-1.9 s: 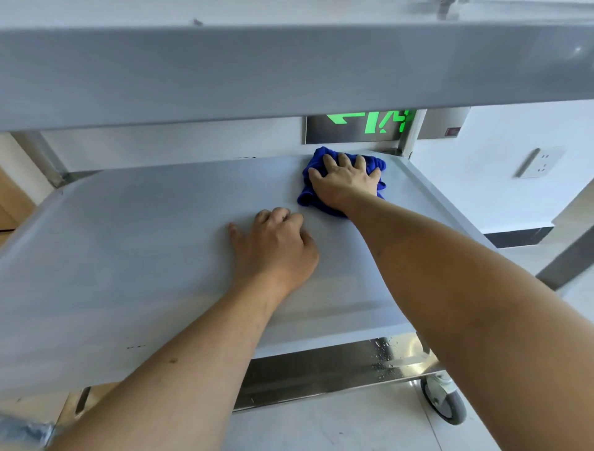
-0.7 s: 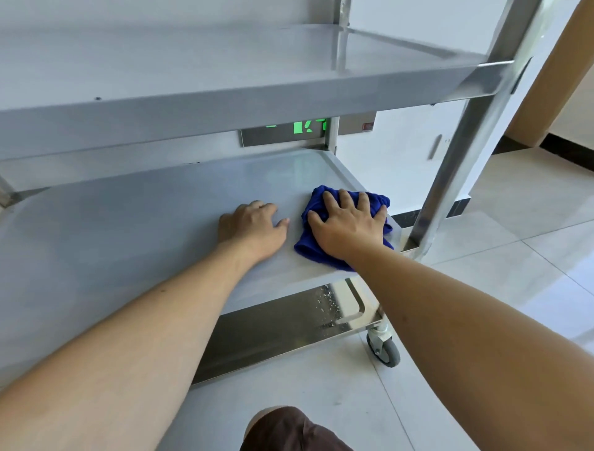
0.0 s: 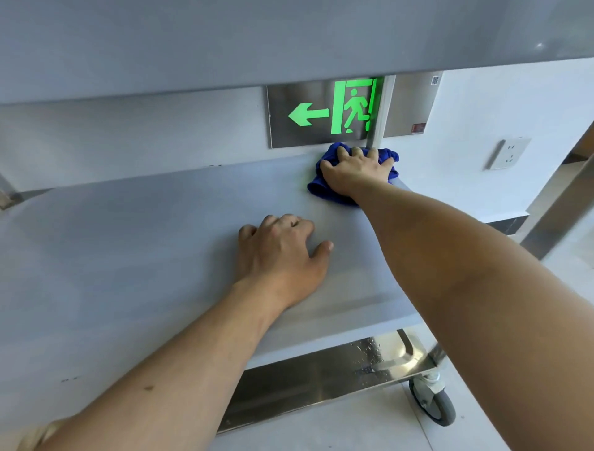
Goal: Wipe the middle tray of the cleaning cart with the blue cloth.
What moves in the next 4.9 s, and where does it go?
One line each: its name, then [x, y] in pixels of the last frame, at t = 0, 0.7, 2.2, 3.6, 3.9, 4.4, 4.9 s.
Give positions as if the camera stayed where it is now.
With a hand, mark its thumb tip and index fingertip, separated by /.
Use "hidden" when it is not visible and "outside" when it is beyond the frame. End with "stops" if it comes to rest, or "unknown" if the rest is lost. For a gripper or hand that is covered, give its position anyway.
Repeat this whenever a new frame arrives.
blue cloth: [353, 171] [305, 178] [68, 248] [394, 260] [322, 282] [103, 341] outside
left hand: [327, 238]/[309, 233] [252, 221]/[242, 229] outside [218, 271]/[197, 290] [202, 268]/[196, 275] outside outside
right hand: [328, 163]/[341, 156] [268, 179]/[283, 168] outside/[34, 230] [346, 253]/[368, 222] [265, 282]/[292, 241] outside/[53, 300] outside

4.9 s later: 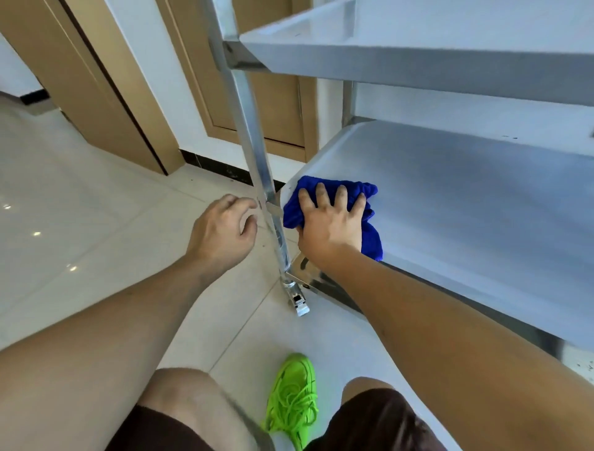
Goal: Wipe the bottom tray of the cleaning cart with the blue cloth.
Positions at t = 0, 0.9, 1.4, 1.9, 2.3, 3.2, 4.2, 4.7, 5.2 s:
blue cloth: [331, 212] [367, 292] [356, 269] [364, 233] [369, 221] [375, 310] [421, 234] [419, 253] [441, 320]
left hand: [252, 216]/[253, 206] [311, 274]/[310, 270] [322, 260]/[324, 254] [335, 257]/[324, 249] [334, 258]/[324, 252] [334, 255]/[327, 252] [376, 273]/[371, 263] [377, 273]/[371, 265] [412, 271]/[406, 267]
right hand: [303, 223]/[304, 187] [337, 303]/[350, 276] [327, 273]/[336, 254] [340, 231]/[349, 216] [348, 216]/[358, 204] [350, 309]/[362, 293] [402, 228]/[412, 219] [395, 247]/[404, 234] [414, 310]/[424, 289]

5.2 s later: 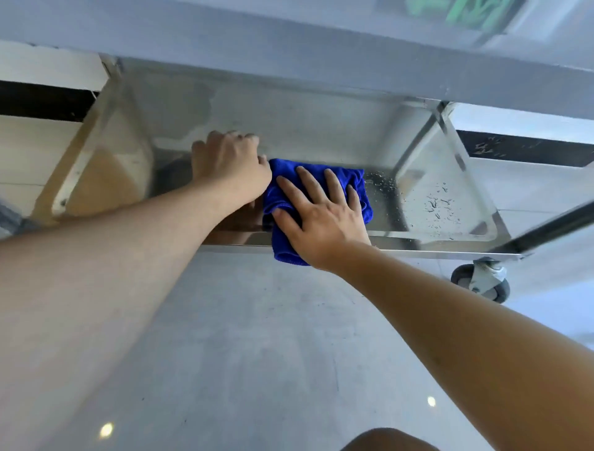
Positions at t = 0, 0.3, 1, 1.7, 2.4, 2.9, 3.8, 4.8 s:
blue cloth: [316, 205] [336, 194] [350, 116] [371, 176] [439, 222] [445, 188] [427, 128] [212, 122]
left hand: [260, 152]/[250, 152] [287, 157]/[283, 160] [291, 168]/[286, 155] [293, 169]/[288, 156] [393, 176]/[389, 168] [399, 180]/[393, 162] [392, 176]/[386, 169] [111, 117]/[108, 108]
right hand: [280, 205]/[283, 173] [300, 193]/[303, 162] [321, 110]/[330, 96] [338, 167]/[344, 146] [407, 213]/[413, 186] [413, 175]/[422, 154] [399, 119]/[406, 112] [156, 119]/[169, 104]

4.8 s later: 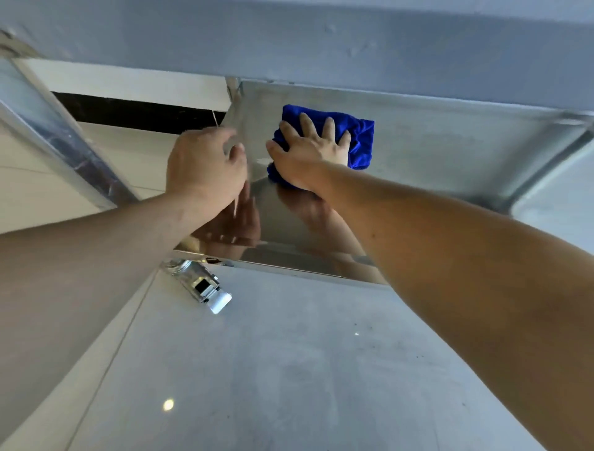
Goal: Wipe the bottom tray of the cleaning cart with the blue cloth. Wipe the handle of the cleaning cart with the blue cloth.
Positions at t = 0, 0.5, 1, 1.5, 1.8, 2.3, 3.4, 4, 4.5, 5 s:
blue cloth: [322, 144] [335, 165] [527, 186] outside [481, 231] [237, 227] hidden hidden hidden hidden
left hand: [240, 140]/[237, 130] [303, 131]/[295, 122] [430, 175]/[415, 160] [455, 195]/[431, 201] [411, 169]/[390, 165] [223, 134]/[213, 122] unknown
right hand: [272, 140]/[283, 125] [298, 170]/[298, 143] [485, 180]/[490, 155] [566, 230]/[586, 209] [424, 219]/[443, 191] [181, 259]/[180, 210] unknown

